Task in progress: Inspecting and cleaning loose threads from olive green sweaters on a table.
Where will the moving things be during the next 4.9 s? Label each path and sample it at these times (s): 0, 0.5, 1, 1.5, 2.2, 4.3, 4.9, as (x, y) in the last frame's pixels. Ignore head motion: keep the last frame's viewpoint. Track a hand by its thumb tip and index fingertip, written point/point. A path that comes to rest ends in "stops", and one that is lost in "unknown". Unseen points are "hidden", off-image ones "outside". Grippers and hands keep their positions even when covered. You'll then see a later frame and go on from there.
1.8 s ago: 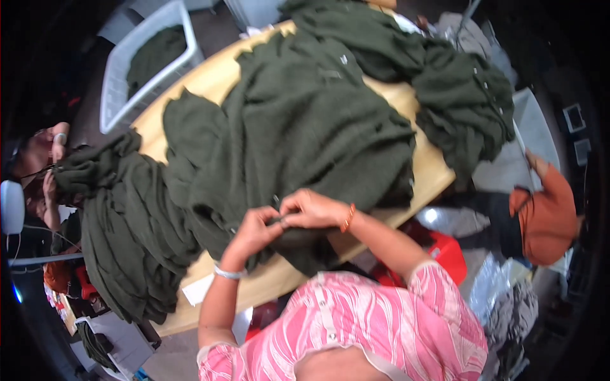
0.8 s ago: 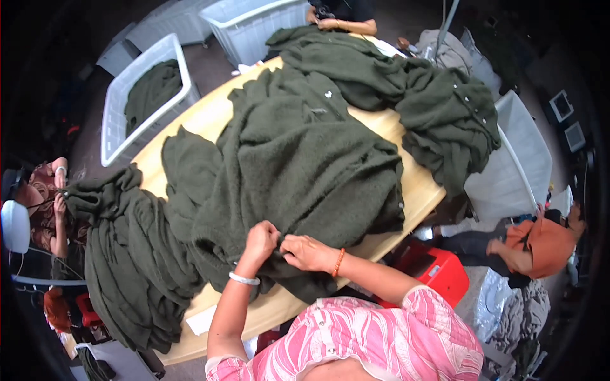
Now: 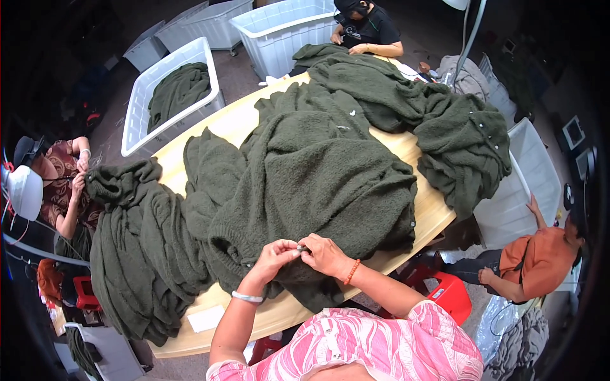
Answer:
olive green buttoned sweater: (310, 195) (320, 202) (316, 206) (316, 206) (314, 210) (140, 142) (163, 113)
olive green buttoned sweater: (212, 176) (212, 176) (212, 176) (212, 176) (212, 176) (212, 176) (225, 231)
left hand: (296, 251)/(297, 248) (293, 255)/(295, 253) (291, 253)/(291, 252) (292, 256)/(293, 256) (292, 262)/(292, 263) (209, 282)/(210, 274) (282, 259)/(270, 250)
right hand: (303, 254)/(303, 246) (303, 259)/(305, 253) (306, 255)/(303, 250) (307, 256)/(305, 255) (300, 264)/(303, 265) (114, 112)/(113, 101) (280, 276)/(286, 273)

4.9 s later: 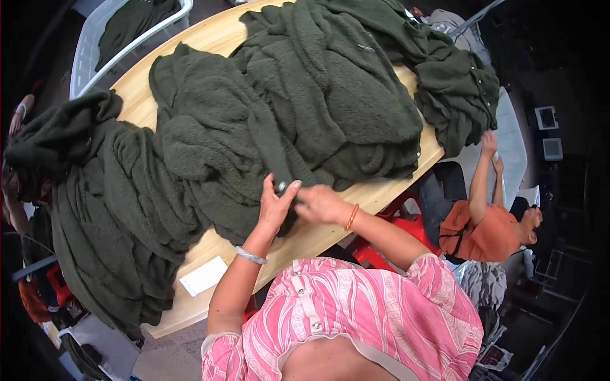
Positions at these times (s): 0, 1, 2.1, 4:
olive green buttoned sweater: (224, 157) (209, 164) (186, 185) (365, 155)
left hand: (292, 186)/(273, 176) (169, 259)/(161, 264) (97, 364)/(86, 364) (291, 233)/(292, 219)
right hand: (296, 207)/(301, 201) (250, 194)/(246, 186) (211, 153)/(199, 143) (433, 163)/(426, 156)

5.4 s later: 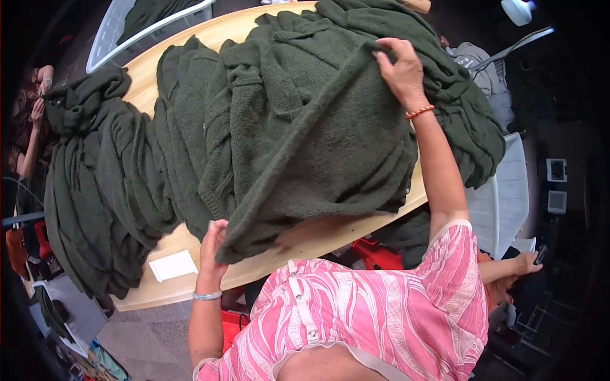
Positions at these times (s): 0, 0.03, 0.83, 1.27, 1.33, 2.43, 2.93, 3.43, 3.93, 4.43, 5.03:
olive green buttoned sweater: (319, 148) (318, 146) (297, 160) (290, 154) (305, 63) stops
olive green buttoned sweater: (133, 171) (133, 171) (133, 171) (133, 171) (133, 171) (135, 164) (133, 234) (202, 182) (258, 194) (259, 199) (281, 190)
left hand: (212, 224)/(228, 223) (210, 221)/(228, 219) (231, 225)/(225, 209) (229, 208)/(209, 192) (241, 208)/(224, 193) (189, 251)/(174, 228) (114, 191)/(133, 183) (111, 201)/(117, 182) (165, 215)/(166, 205) (191, 199)/(181, 185) (170, 195)/(172, 183)
right hand: (379, 53)/(383, 40) (373, 56)/(376, 41) (229, 107)/(223, 105) (247, 139)/(226, 119) (258, 162)/(228, 138) (149, 210)/(157, 167) (193, 285)/(184, 270) (352, 209)/(347, 183) (342, 229)/(342, 204) (356, 204)/(351, 200) (357, 217)/(354, 198)

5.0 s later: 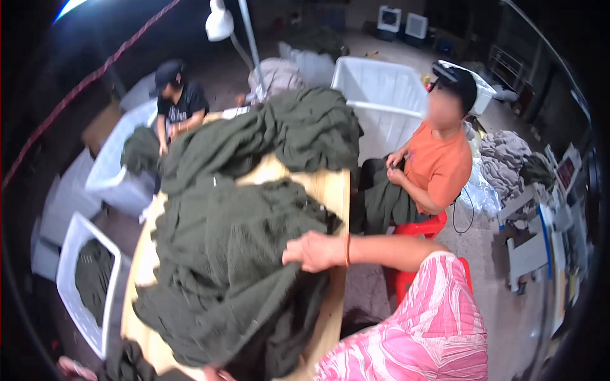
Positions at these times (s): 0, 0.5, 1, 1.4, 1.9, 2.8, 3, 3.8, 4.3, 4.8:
olive green buttoned sweater: (262, 300) (231, 288) (239, 302) (230, 307) (248, 299) (248, 308) (243, 310) (241, 305) stops
left hand: (222, 366)/(215, 359) (178, 371)/(172, 363) (202, 362)/(195, 357) (251, 338)/(232, 327) (296, 360)/(282, 356) (240, 374)/(236, 371) (240, 361)/(235, 358) (246, 371)/(242, 365) (244, 368)/(241, 366) (221, 360)/(214, 353)
right hand: (304, 262)/(287, 258) (244, 205)/(229, 204) (313, 308)/(283, 298) (308, 303)/(282, 312) (306, 320)/(292, 317) (303, 294)/(295, 289) (274, 251)/(273, 248) (241, 364)/(239, 361) (249, 363)/(250, 360) (265, 370)/(260, 365)

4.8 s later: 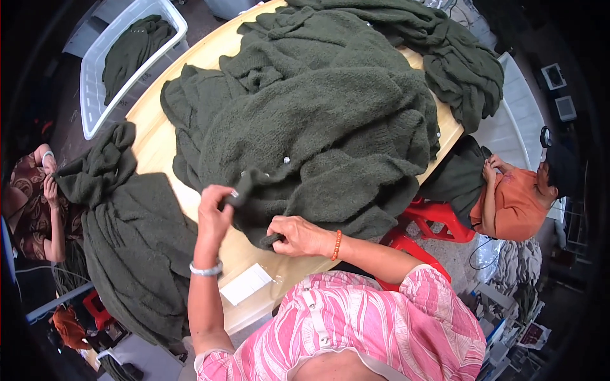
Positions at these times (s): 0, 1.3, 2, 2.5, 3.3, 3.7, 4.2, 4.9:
olive green buttoned sweater: (310, 157) (337, 151) (320, 169) (318, 156) (335, 150) (322, 159) stops
left hand: (230, 204)/(229, 191) (254, 218)/(253, 216) (254, 236)/(253, 236) (253, 236)/(256, 235) (253, 236)/(253, 232) (259, 224)/(261, 220) (261, 229)/(264, 227) (254, 235)/(250, 225)
right hand: (276, 244)/(273, 235) (278, 254)/(277, 246) (268, 251)/(268, 243) (265, 241)/(262, 237) (266, 238)/(268, 230) (277, 224)/(271, 220) (282, 228)/(274, 225) (286, 220)/(283, 215)

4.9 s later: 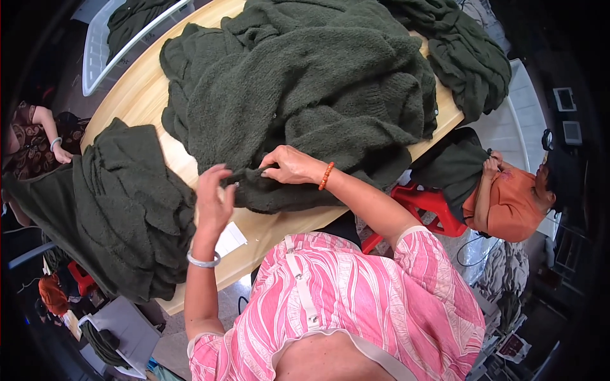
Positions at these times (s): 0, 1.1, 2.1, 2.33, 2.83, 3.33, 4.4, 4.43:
olive green buttoned sweater: (305, 114) (305, 109) (327, 115) (334, 113) (327, 114) (306, 112) stops
left hand: (230, 188)/(227, 176) (243, 188)/(245, 176) (244, 171)/(240, 177) (245, 168)/(246, 169) (240, 175)/(242, 173) (250, 173)/(252, 172) (251, 182)/(253, 178) (251, 182)/(253, 178)
right hand: (264, 175)/(263, 171) (265, 188)/(261, 183) (257, 180)/(256, 178) (256, 179)/(257, 175) (252, 180)/(256, 176) (261, 175)/(258, 171) (264, 182)/(261, 178) (264, 182)/(261, 179)

